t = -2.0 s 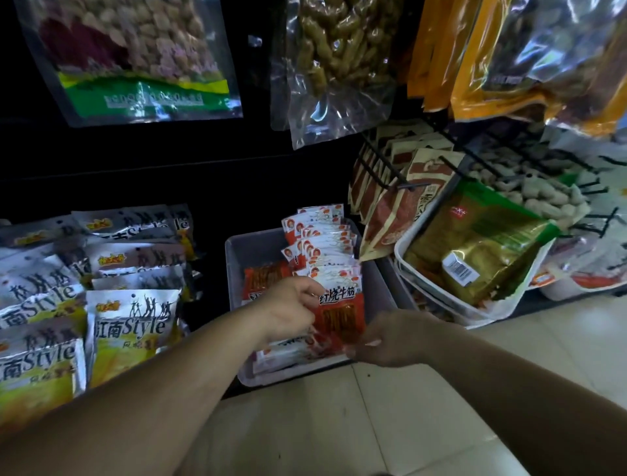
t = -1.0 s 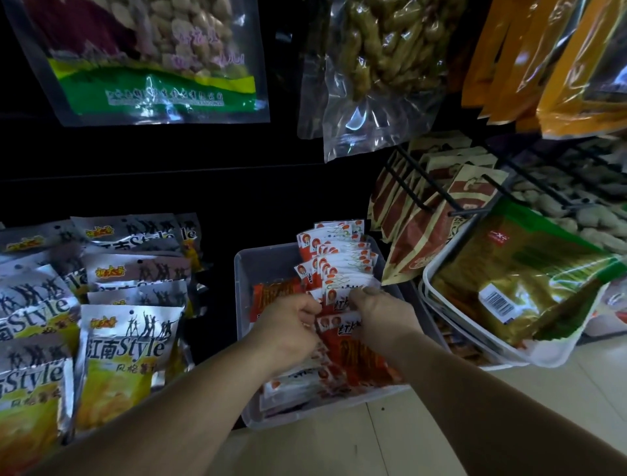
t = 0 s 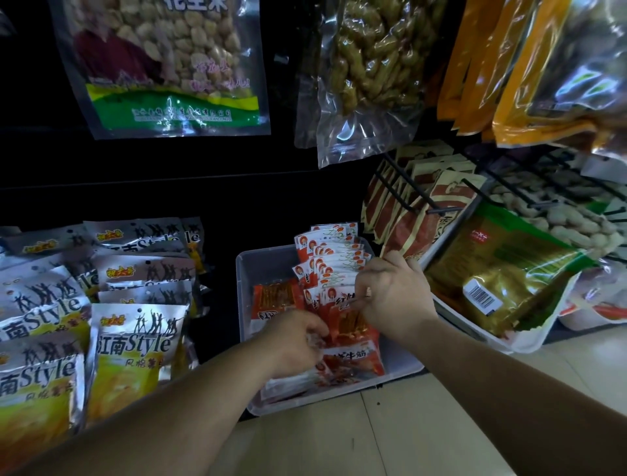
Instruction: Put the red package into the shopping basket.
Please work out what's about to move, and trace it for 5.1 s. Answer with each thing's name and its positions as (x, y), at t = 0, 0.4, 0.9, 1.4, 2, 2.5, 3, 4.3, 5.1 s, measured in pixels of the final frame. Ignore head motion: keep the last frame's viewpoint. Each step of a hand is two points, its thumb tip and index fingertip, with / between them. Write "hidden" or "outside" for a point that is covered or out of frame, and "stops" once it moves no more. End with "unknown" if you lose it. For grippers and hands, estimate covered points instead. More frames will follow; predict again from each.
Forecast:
red and white snack packet: (347, 316) (362, 309) (387, 323) (357, 307) (356, 317) (348, 286) (376, 305) (327, 304) (353, 337)
left hand: (318, 351)/(329, 329) (346, 346)/(344, 348) (378, 376)/(370, 389) (340, 324)/(324, 308) (347, 332)/(346, 267) (342, 328)/(332, 257) (337, 297)/(338, 282) (343, 292)/(329, 262) (315, 345)/(334, 315)
right hand: (357, 303)/(363, 302) (368, 287)/(378, 290) (402, 296)/(399, 299) (370, 282)/(371, 277) (365, 279)/(362, 245) (359, 328)/(347, 257) (374, 271)/(358, 230) (353, 311)/(331, 241) (356, 373)/(350, 365)

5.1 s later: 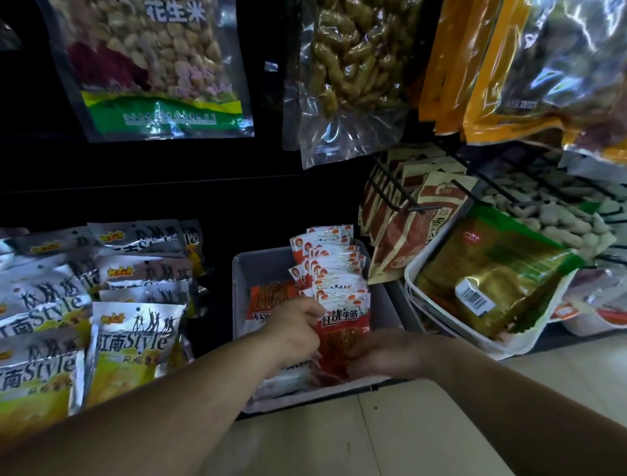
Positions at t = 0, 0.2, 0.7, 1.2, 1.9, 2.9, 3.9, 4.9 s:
red and white snack packet: (344, 336) (342, 334) (343, 333) (343, 332) (344, 331) (338, 307) (332, 283) (344, 293)
left hand: (307, 344)/(326, 315) (307, 346)/(327, 324) (310, 340)/(331, 323) (322, 377)/(332, 384) (310, 351)/(345, 344) (319, 312)/(317, 295) (320, 299)/(320, 252) (320, 298)/(318, 270)
right hand: (345, 371)/(340, 364) (329, 349)/(330, 345) (330, 363)/(335, 378) (355, 360)/(353, 360) (353, 354)/(357, 362) (345, 282)/(347, 278) (352, 296)/(339, 258) (361, 271)/(341, 242)

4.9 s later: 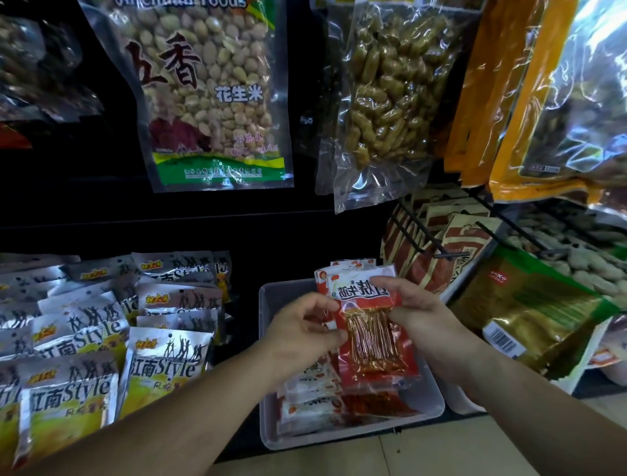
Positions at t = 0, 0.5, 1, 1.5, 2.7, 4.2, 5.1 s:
red and white snack packet: (370, 332) (367, 313) (354, 302) (368, 343) (362, 350) (345, 302) (364, 332)
left hand: (347, 336)/(346, 308) (361, 359)/(358, 300) (368, 321)/(359, 293) (359, 358)/(361, 326) (323, 351)/(332, 334) (347, 332)/(338, 284) (344, 332)/(346, 303)
right hand: (387, 310)/(368, 281) (376, 315)/(372, 286) (366, 352)/(353, 277) (383, 311)/(382, 309) (385, 333)/(371, 335) (367, 350)/(356, 285) (376, 308)/(362, 273)

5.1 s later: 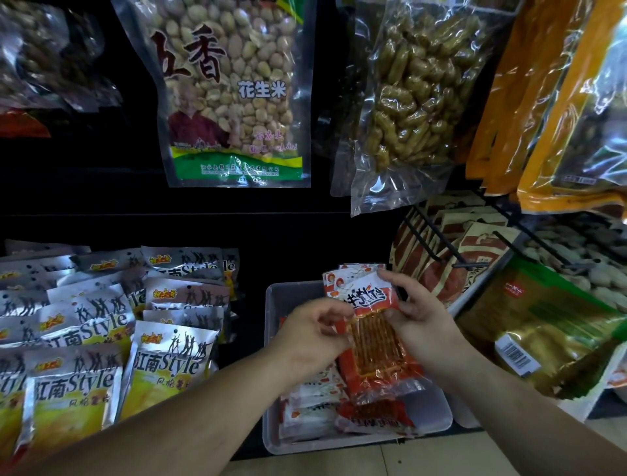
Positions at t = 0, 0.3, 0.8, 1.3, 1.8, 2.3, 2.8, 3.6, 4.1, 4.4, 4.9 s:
red and white snack packet: (374, 339) (361, 336) (367, 327) (353, 320) (371, 365) (368, 369) (367, 354) (365, 332) (365, 328) (359, 331) (378, 342)
left hand: (354, 338)/(357, 308) (352, 332)/(345, 293) (362, 362)/(357, 301) (362, 327)/(355, 306) (336, 368)/(356, 342) (329, 369)/(342, 347) (349, 354)/(351, 340) (358, 335)/(357, 294) (368, 328)/(363, 292) (348, 326)/(339, 305) (374, 366)/(370, 301)
right hand: (387, 314)/(375, 278) (371, 320)/(366, 285) (376, 355)/(371, 290) (361, 357)/(360, 284) (387, 352)/(383, 350) (371, 354)/(363, 331) (366, 327)/(378, 316) (379, 344)/(375, 300) (371, 363)/(365, 288) (370, 315)/(383, 262) (388, 317)/(387, 287)

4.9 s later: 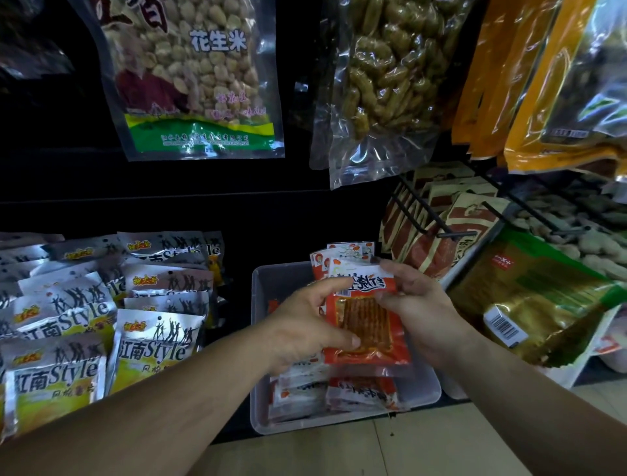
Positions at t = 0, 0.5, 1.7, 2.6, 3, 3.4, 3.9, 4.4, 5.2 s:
red and white snack packet: (364, 320) (360, 311) (357, 344) (355, 334) (361, 333) (354, 340) (341, 355) (380, 326) (401, 316)
left hand: (360, 345)/(356, 279) (366, 338)/(387, 308) (312, 339)/(328, 323) (318, 357)/(334, 341) (320, 359)/(336, 343) (331, 328)/(333, 308) (326, 298)/(340, 273) (354, 343)/(365, 263) (403, 373)/(405, 342)
right hand: (375, 295)/(374, 264) (366, 275)/(372, 250) (349, 332)/(347, 324) (377, 322)/(355, 304) (389, 328)/(377, 325) (353, 314)/(355, 298) (382, 305)/(379, 287) (392, 338)/(411, 273) (411, 311)/(406, 261)

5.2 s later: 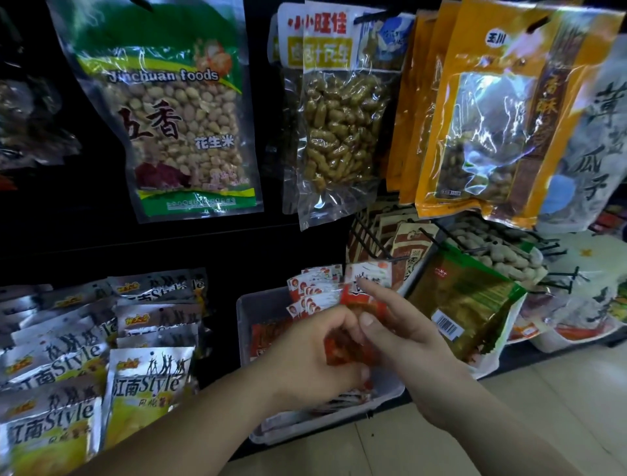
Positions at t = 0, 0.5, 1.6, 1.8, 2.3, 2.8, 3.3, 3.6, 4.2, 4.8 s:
red and white snack packet: (359, 324) (346, 348) (349, 332) (338, 347) (333, 349) (330, 350) (329, 346) (329, 339) (321, 334) (325, 325)
left hand: (364, 365)/(363, 342) (330, 332)/(336, 299) (319, 335)/(312, 330) (307, 349)/(306, 341) (313, 367)/(319, 350) (303, 358)/(313, 346) (290, 347)/(302, 330) (297, 338)/(306, 328) (307, 316)/(304, 288) (310, 334)/(306, 291)
right hand: (365, 319)/(359, 283) (358, 331)/(359, 289) (355, 316)/(364, 282) (341, 322)/(343, 317) (345, 377)/(343, 387) (318, 355)/(324, 384) (342, 328)/(333, 317) (336, 314)/(333, 304) (338, 311)/(330, 295) (327, 305)/(324, 273)

